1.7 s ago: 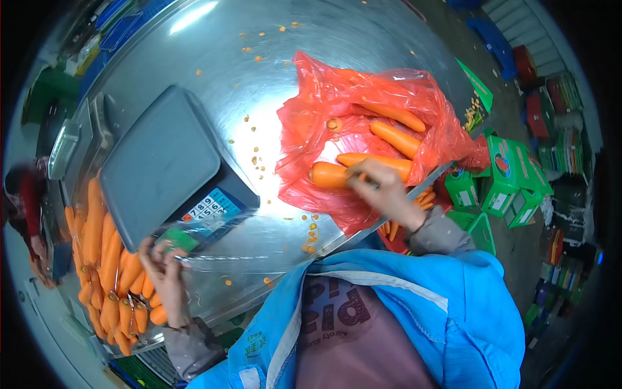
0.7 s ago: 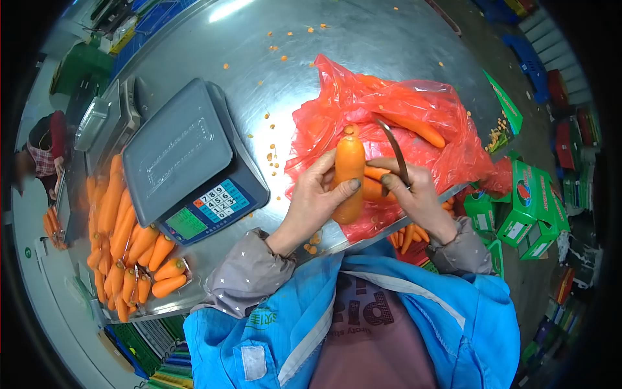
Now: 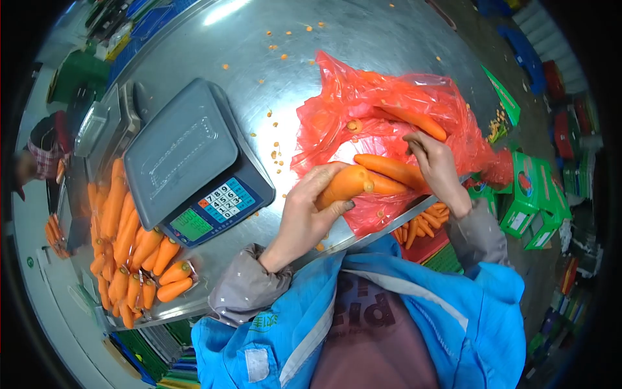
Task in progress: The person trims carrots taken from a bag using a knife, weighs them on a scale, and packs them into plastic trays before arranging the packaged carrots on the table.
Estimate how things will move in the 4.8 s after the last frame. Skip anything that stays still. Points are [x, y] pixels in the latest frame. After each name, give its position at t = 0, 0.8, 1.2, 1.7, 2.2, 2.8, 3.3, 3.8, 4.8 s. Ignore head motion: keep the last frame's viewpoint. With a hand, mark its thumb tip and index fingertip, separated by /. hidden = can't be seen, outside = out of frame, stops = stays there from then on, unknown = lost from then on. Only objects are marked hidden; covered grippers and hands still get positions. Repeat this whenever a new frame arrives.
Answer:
curved knife: [412, 148] [394, 122] [393, 157] [416, 140] [388, 129] [372, 140] [391, 124] [399, 83] [318, 166]
carrot: [342, 186] [317, 194] [141, 142] [168, 156] [163, 163] stops
long carrot: [391, 170] [391, 170] [379, 166] [402, 149] [340, 149] [334, 168] [321, 155] [330, 162] [236, 163]
left hand: [348, 199]/[341, 165] [278, 167]/[300, 160] [150, 148]/[125, 126] [171, 152]/[161, 119] [347, 186]/[343, 142] [327, 209]/[313, 160] [321, 198]/[300, 148] [330, 205]/[312, 156] [238, 192]/[229, 152]
right hand: [408, 147]/[404, 140] [400, 135]/[396, 123] [404, 180]/[407, 164] [412, 167]/[415, 146] [363, 150]/[358, 150] [387, 145]/[379, 126] [393, 143]/[385, 133] [358, 134]/[353, 119] [297, 176]/[295, 166]

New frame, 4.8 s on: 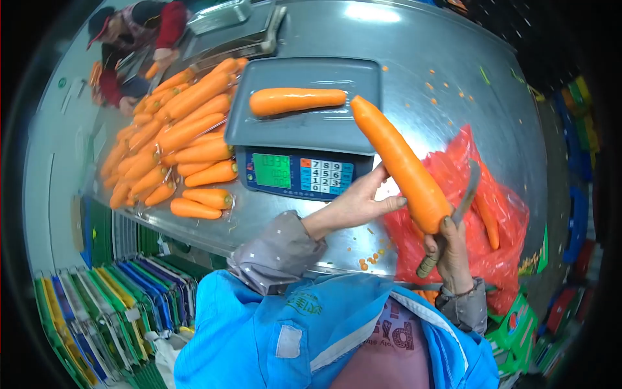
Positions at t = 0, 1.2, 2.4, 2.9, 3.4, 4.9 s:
curved knife: [457, 216] [345, 83] [246, 109] [289, 133] [317, 154] hidden
clear plastic tray: [296, 109] [301, 101] [213, 147] [125, 166] [131, 171] hidden
carrot: [296, 100] [289, 86] [193, 144] [118, 170] [124, 176] hidden
long carrot: [402, 165] [305, 103] [220, 147] [128, 159] stops
left hand: [401, 191]/[404, 153] [270, 109]/[257, 78] [177, 184]/[184, 166] [120, 181]/[114, 184] [137, 190]/[137, 190] [433, 245]/[448, 237]
right hand: [447, 214]/[431, 201] [344, 106]/[334, 76] [224, 126]/[240, 113] [276, 147]/[279, 141] [301, 165]/[306, 159] [437, 258]/[446, 248]

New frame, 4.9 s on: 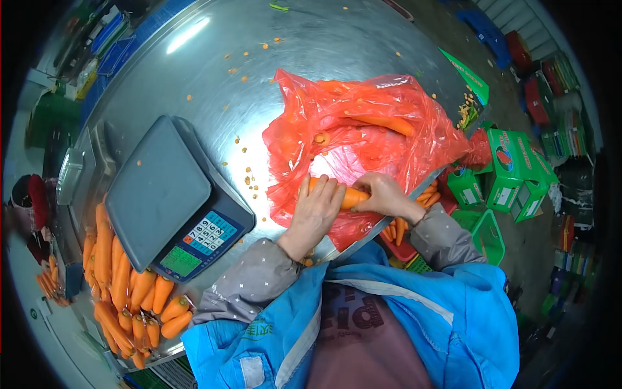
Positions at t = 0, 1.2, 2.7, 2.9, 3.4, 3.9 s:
curved knife: hidden [404, 144] [342, 201] [333, 212] [368, 141] [298, 216]
thick tapered carrot: [340, 194] [303, 204] [226, 226] [239, 220] [247, 219] [271, 204]
slender carrot: [381, 123] [362, 150] [263, 181] [273, 181] [286, 202] [306, 210]
left hand: [334, 204]/[342, 184] [307, 191]/[328, 168] [192, 203]/[234, 162] [200, 199]/[242, 164] [217, 195]/[274, 172] [240, 195]/[283, 178]
right hand: [356, 205]/[357, 188] [386, 173]/[383, 172] [336, 200]/[328, 188] [338, 193]/[325, 181] [368, 157]/[356, 138] [316, 187]/[301, 173]

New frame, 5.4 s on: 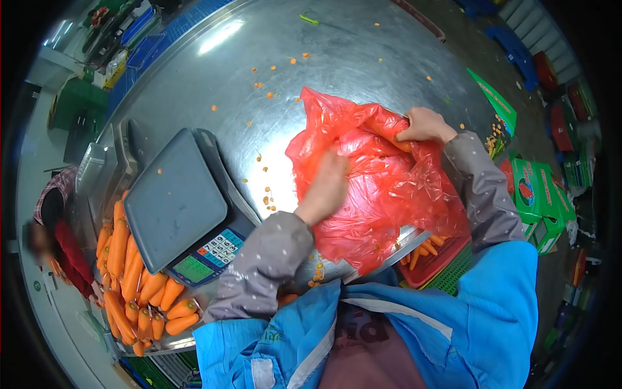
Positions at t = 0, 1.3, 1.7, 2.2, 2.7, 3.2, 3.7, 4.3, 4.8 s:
curved knife: hidden hidden [348, 222] [377, 215] [379, 174] [379, 147] [379, 105] [391, 103] [377, 127]
red plastic bag: [374, 175] [379, 190] [382, 207] [382, 207] [382, 207] [385, 191] [385, 185] [393, 185] [456, 137]
tapered carrot: hidden [317, 240] [325, 245] [291, 215] [313, 227] [272, 277] [265, 276] [256, 274] [256, 274]
large carrot: hidden hidden hidden hidden hidden hidden hidden [352, 165] [260, 195]
left hand: [345, 177]/[348, 150] [311, 254]/[322, 227] [328, 274]/[322, 233] [264, 215]/[289, 198] [276, 219]/[307, 209] [266, 299]/[263, 271] [360, 181]/[364, 166] [353, 203]/[341, 171] [223, 200]/[257, 171]
right hand: [404, 141]/[410, 128] [440, 128]/[443, 97] [365, 216]/[355, 207] [377, 215]/[366, 205] [386, 177]/[373, 157] [389, 166]/[394, 120] [382, 119]/[384, 113] [401, 114]/[402, 113] [520, 89]/[528, 83]

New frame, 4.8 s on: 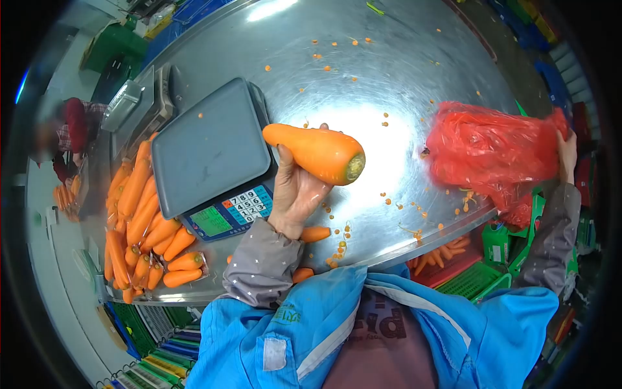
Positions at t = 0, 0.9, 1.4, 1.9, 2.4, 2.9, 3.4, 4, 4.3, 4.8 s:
curved knife: [427, 123] [382, 179] [415, 178] [386, 203] [397, 187] [378, 234] [372, 225] [314, 223] [303, 214] [259, 248]
large carrot: [316, 153] [358, 191] [336, 181] [353, 180] [332, 176] [312, 183] [303, 189] [270, 251] [264, 254] [259, 257]
left hand: [279, 147]/[316, 129] [354, 225]/[354, 184] [328, 182]/[342, 161] [320, 170]/[356, 161] [322, 186]/[336, 165] [309, 218]/[305, 175] [262, 223]/[258, 192] [265, 292]/[238, 271] [260, 292]/[232, 277] [241, 298]/[219, 292]
right hand: [557, 127]/[566, 124] [408, 170]/[398, 160] [419, 180]/[414, 163] [416, 173]/[403, 146] [369, 217]/[371, 169] [367, 189]/[328, 220] [344, 206]/[332, 209] [289, 264]/[279, 236] [279, 253]/[271, 230] [216, 294]/[197, 272]

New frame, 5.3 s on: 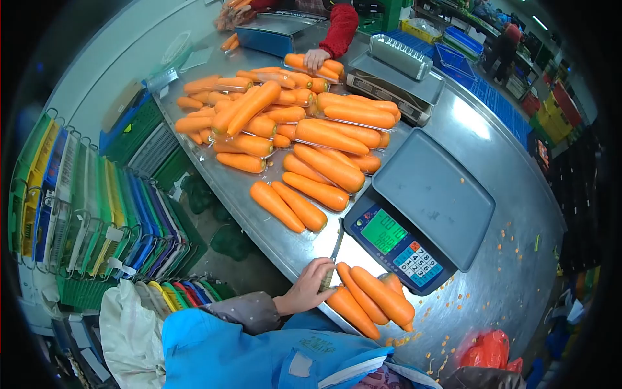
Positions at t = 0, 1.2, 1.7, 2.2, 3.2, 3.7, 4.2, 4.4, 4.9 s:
clear plastic tray: [247, 109] [247, 109] [247, 109] [247, 109] [252, 117] [258, 120] [271, 100] [279, 100] [283, 102]
carrot: [236, 109] [236, 109] [236, 109] [236, 109] [244, 116] [250, 119] [264, 100] [273, 101] [276, 104]
long carrot: [254, 107] [254, 107] [254, 107] [254, 107] [260, 111] [266, 116] [279, 95] [287, 96] [290, 99]
stack of packaged carrots: [199, 124] [199, 124] [199, 124] [199, 124] [206, 118] [219, 106] [231, 93] stops
stack of packaged carrots: [243, 151] [243, 151] [243, 151] [243, 151] [239, 139] [241, 134] [252, 114] stops
left hand: [332, 289]/[335, 267] [380, 363]/[399, 357] [294, 266]/[289, 239] [194, 172]/[189, 171] [205, 119]/[212, 131] [217, 107]/[224, 117] [232, 93]/[239, 102] [235, 106]/[240, 103] [194, 87]/[199, 82]

